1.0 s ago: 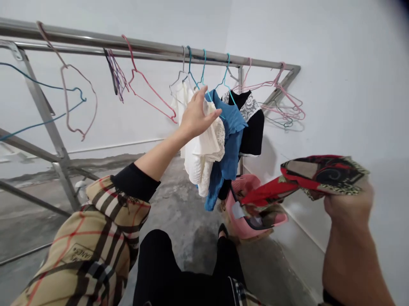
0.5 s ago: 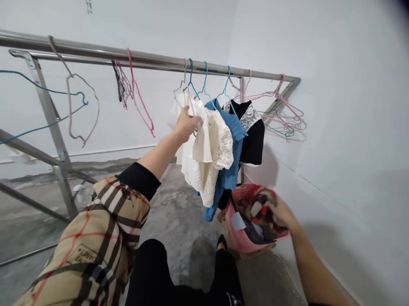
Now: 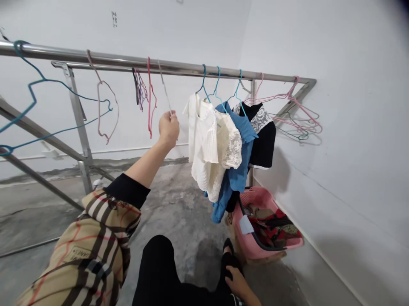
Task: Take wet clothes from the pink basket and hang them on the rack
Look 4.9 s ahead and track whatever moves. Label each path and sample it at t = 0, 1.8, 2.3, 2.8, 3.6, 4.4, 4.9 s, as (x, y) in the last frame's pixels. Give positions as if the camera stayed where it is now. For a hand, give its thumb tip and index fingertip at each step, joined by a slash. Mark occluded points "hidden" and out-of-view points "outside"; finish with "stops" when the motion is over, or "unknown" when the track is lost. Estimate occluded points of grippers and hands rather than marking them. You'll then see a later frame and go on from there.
grey wire hanger: (167, 95) (160, 103) stops
white ruffled blouse: (203, 140) (203, 245) (254, 230) (272, 209) (246, 231) stops
dark blue wire hanger: (203, 92) (203, 92) (203, 92) (203, 92) (203, 92) (203, 92) (180, 101)
white lace top: (228, 149) (228, 149) (228, 149) (228, 149) (195, 156) (185, 156) (179, 161)
left hand: (175, 111)/(176, 112) (230, 221)/(220, 222) (187, 223)/(182, 211) (170, 241)/(167, 235) (166, 243)/(166, 238) stops

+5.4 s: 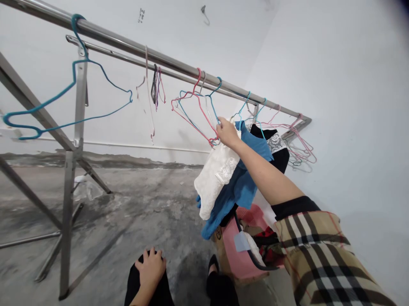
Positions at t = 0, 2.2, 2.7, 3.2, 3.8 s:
white lace top: (216, 174) hidden (219, 192) (278, 247) (257, 232)

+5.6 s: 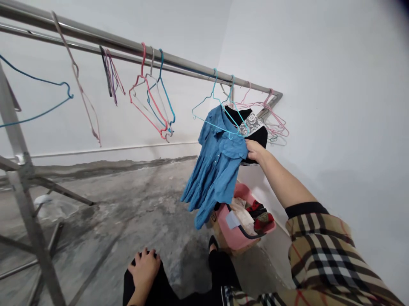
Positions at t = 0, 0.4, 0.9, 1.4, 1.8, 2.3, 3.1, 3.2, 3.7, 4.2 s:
blue blouse: hidden (218, 164) (215, 165) (216, 164) (216, 164) (216, 164) (277, 176) (273, 182) (260, 202) (260, 202)
black top with lace collar: (254, 133) (254, 133) (254, 133) (254, 133) (254, 133) (254, 133) (254, 133) (254, 133) (254, 133) (239, 137)

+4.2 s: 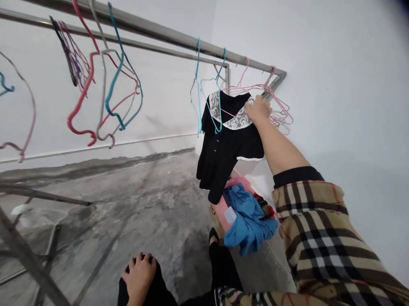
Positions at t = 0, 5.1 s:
black top with lace collar: (227, 140) outside
left hand: (151, 259)/(151, 257) outside

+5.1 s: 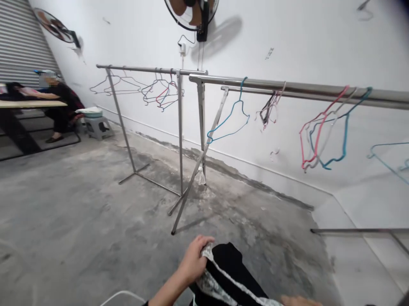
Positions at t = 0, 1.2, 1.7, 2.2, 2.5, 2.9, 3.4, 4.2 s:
black top with lace collar: (230, 276) (220, 264) (211, 261) (231, 270) (244, 258) (252, 272) (242, 266) (245, 266)
teal wire hanger: (231, 121) (221, 138) (239, 210) (257, 280) (279, 259) (294, 273) outside (273, 288)
left hand: (204, 256)/(216, 242) (202, 283)/(206, 284) (215, 267)/(219, 261) (224, 242)/(228, 236) (220, 223)/(220, 216) (230, 243)/(227, 240) (233, 239)/(230, 241) (258, 282)/(262, 268)

